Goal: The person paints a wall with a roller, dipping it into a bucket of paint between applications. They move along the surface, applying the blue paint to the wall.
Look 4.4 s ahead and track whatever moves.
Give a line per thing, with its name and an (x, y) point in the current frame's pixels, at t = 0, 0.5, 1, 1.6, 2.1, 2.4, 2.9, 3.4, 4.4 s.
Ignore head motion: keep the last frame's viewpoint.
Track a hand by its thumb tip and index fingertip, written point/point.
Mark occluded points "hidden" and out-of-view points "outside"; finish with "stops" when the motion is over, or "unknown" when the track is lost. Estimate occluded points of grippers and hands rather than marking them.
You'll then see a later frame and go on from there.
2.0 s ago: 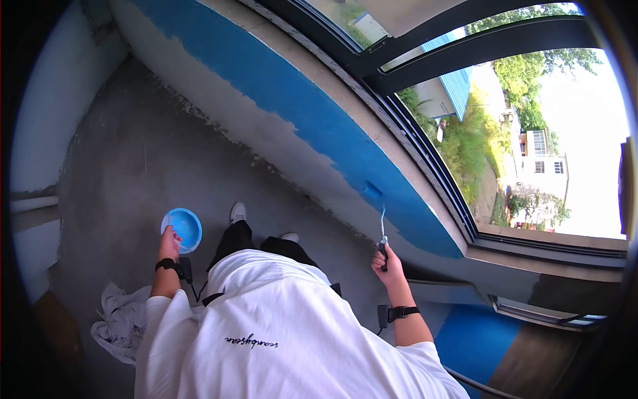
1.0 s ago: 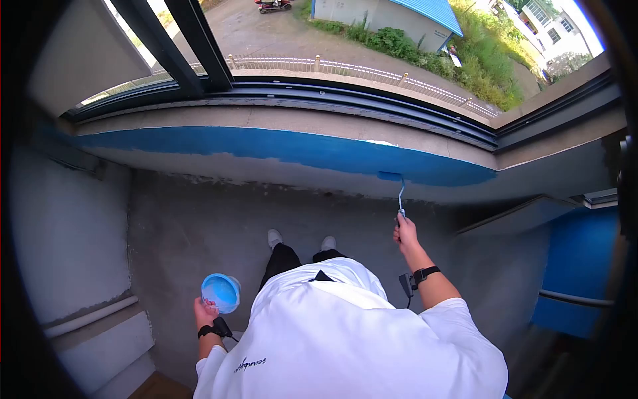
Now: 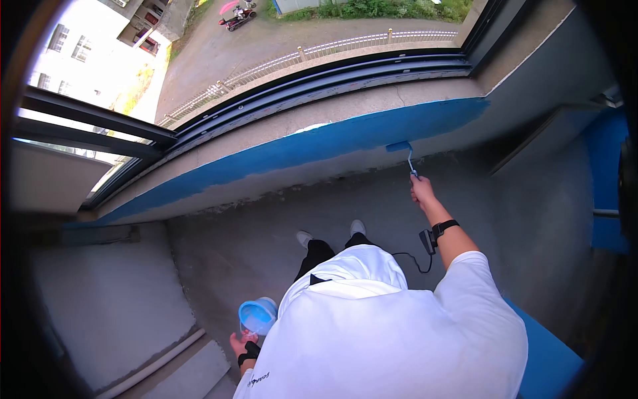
small bucket of blue paint: (257, 316) (255, 317) (254, 317) (252, 295) (266, 244) (282, 230) (297, 229) (300, 229) hidden
small paint roller with black handle: (411, 162) (413, 160) (411, 162) (415, 182) (365, 196) (339, 221) (326, 228) (328, 226) (338, 231)
left hand: (230, 332)/(240, 333) (225, 331)/(235, 332) (223, 331)/(233, 332) (228, 299)/(235, 302) (238, 244)/(246, 252) (255, 230)/(268, 237) (278, 228)/(294, 230) (278, 228)/(292, 228) unknown
right hand: (413, 174)/(412, 182) (416, 176)/(415, 185) (412, 178)/(412, 185) (421, 203)/(424, 209) (399, 224)/(400, 215) (385, 234)/(384, 223) (360, 239)/(362, 231) (360, 237)/(362, 231) (377, 251)/(382, 243)

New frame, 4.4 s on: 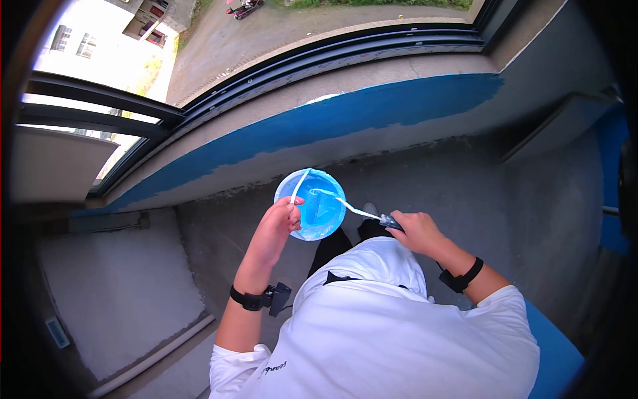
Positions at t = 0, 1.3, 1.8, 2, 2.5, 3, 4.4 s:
small bucket of blue paint: hidden (315, 202) (316, 201) (317, 200) (321, 197) (331, 188) (310, 191)
small paint roller with black handle: (351, 207) (354, 201) (354, 203) (354, 198) (360, 199) (366, 197) (348, 194)
right hand: (392, 229)/(397, 222) (392, 224)/(400, 218) (392, 224)/(399, 217) (393, 221)/(399, 215) (396, 222)/(402, 217) (402, 221)/(409, 216) (383, 208)/(390, 204)

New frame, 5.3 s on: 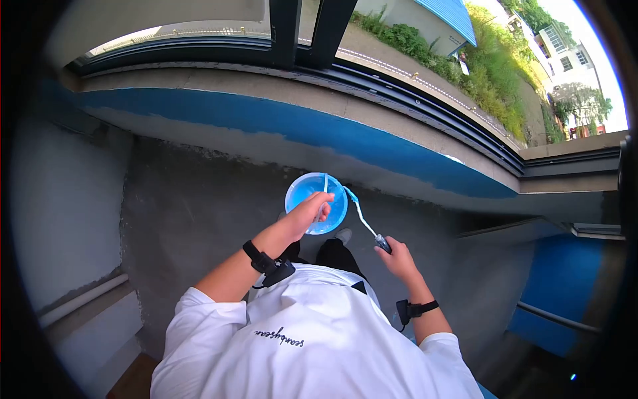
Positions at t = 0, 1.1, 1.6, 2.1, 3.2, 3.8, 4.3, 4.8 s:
small bucket of blue paint: (316, 200) (275, 187) (273, 185) (254, 179) (197, 269) (197, 255) (201, 262) (209, 296)
small paint roller with black handle: (361, 215) (347, 200) (339, 198) (350, 190) (379, 192) (360, 183) (363, 182) (376, 185)
left hand: (329, 195)/(333, 202) (290, 168)/(294, 176) (284, 163)/(291, 172) (248, 160)/(254, 168) (179, 265)/(184, 269) (181, 257)/(187, 260) (183, 264)/(189, 267) (182, 297)/(196, 293)
right hand: (379, 249)/(384, 247) (360, 238)/(359, 245) (352, 235)/(353, 243) (359, 214)/(354, 223) (385, 210)/(378, 216) (369, 197)/(365, 204) (368, 197)/(363, 205) (377, 202)/(374, 207)

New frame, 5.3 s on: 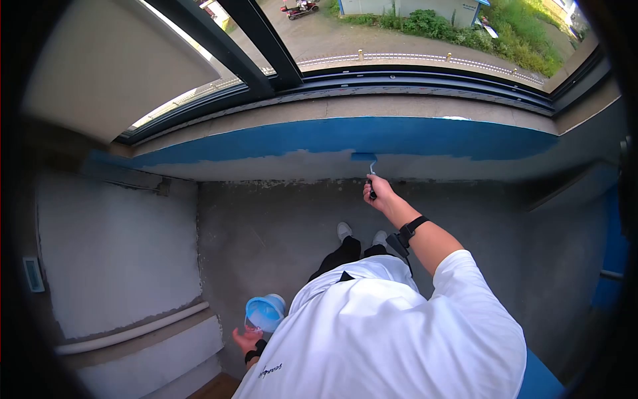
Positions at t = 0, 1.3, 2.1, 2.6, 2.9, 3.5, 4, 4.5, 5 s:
small bucket of blue paint: (265, 313) (230, 257) (232, 268) (234, 266) (236, 259) (236, 286) (242, 293) stops
small paint roller with black handle: (372, 169) (334, 167) (344, 164) (360, 167) (411, 167) (403, 167) (408, 165) (396, 166) (380, 165)
left hand: (235, 328)/(245, 328) (216, 259)/(220, 262) (210, 266)/(221, 267) (205, 265)/(215, 268) (206, 262)/(214, 268) (204, 288)/(214, 293) (209, 301)/(218, 304) stops
right hand: (367, 176)/(368, 182) (342, 187)/(335, 193) (352, 183)/(347, 191) (365, 178)/(361, 185) (414, 191)/(409, 197) (404, 175)/(401, 181) (413, 188)/(409, 195) (399, 179)/(396, 186) (384, 179)/(381, 186)

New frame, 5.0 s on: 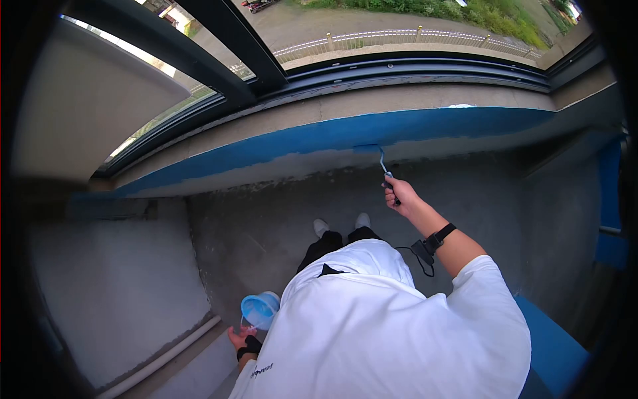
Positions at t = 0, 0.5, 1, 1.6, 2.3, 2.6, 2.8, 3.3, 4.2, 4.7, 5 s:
small bucket of blue paint: (259, 310) (263, 314) (264, 313) (258, 318) (235, 292) (238, 292) (238, 292) (227, 293) (236, 298) (250, 304) (253, 302)
small paint roller with black handle: (382, 163) (384, 162) (372, 160) (366, 166) (333, 172) (327, 174) (319, 174) (326, 173) (368, 167) (367, 168) (368, 179)
left hand: (229, 326)/(239, 327) (233, 324)/(243, 326) (235, 330)/(245, 330) (231, 325)/(240, 326) (214, 300)/(222, 301) (221, 297)/(229, 296) (220, 298)/(227, 297) (208, 300)/(215, 301) (211, 306)/(220, 308) (218, 316)/(226, 318) (225, 314)/(234, 317)
right hand: (388, 177)/(386, 185) (396, 181)/(392, 189) (374, 170)/(370, 179) (378, 192)/(373, 199) (339, 180)/(335, 188) (337, 194)/(332, 202) (328, 191)/(324, 200) (334, 192)/(331, 201) (371, 188)/(368, 197) (372, 182)/(371, 192) (398, 199)/(403, 195)

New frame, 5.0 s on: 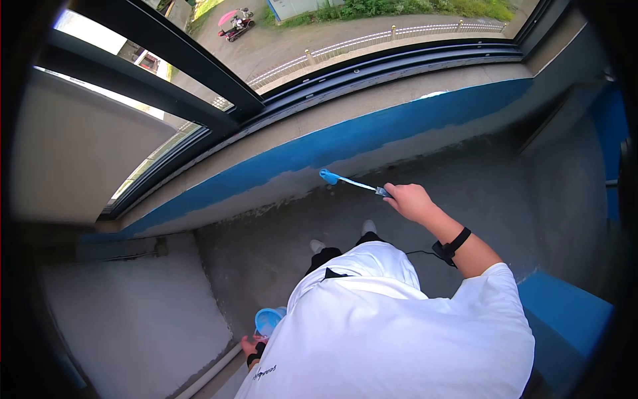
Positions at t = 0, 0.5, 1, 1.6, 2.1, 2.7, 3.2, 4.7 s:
small bucket of blue paint: (269, 321) (265, 314) (263, 318) (272, 328) (268, 319) (269, 315) (268, 315) (255, 310)
small paint roller with black handle: (355, 184) (381, 151) (409, 146) (368, 155) (410, 145) (406, 141) (409, 141) (301, 186)
left hand: (243, 336)/(252, 338) (236, 329)/(245, 330) (235, 334)/(244, 334) (245, 343)/(253, 344) (241, 335)/(249, 336) (239, 328)/(248, 330) (240, 330)/(247, 332) (241, 321)/(246, 322)
right hand: (387, 198)/(393, 193) (416, 163)/(421, 158) (441, 166)/(445, 161) (405, 166)/(409, 161) (441, 169)/(445, 163) (442, 156)/(445, 151) (443, 162)/(446, 155) (313, 193)/(312, 202)

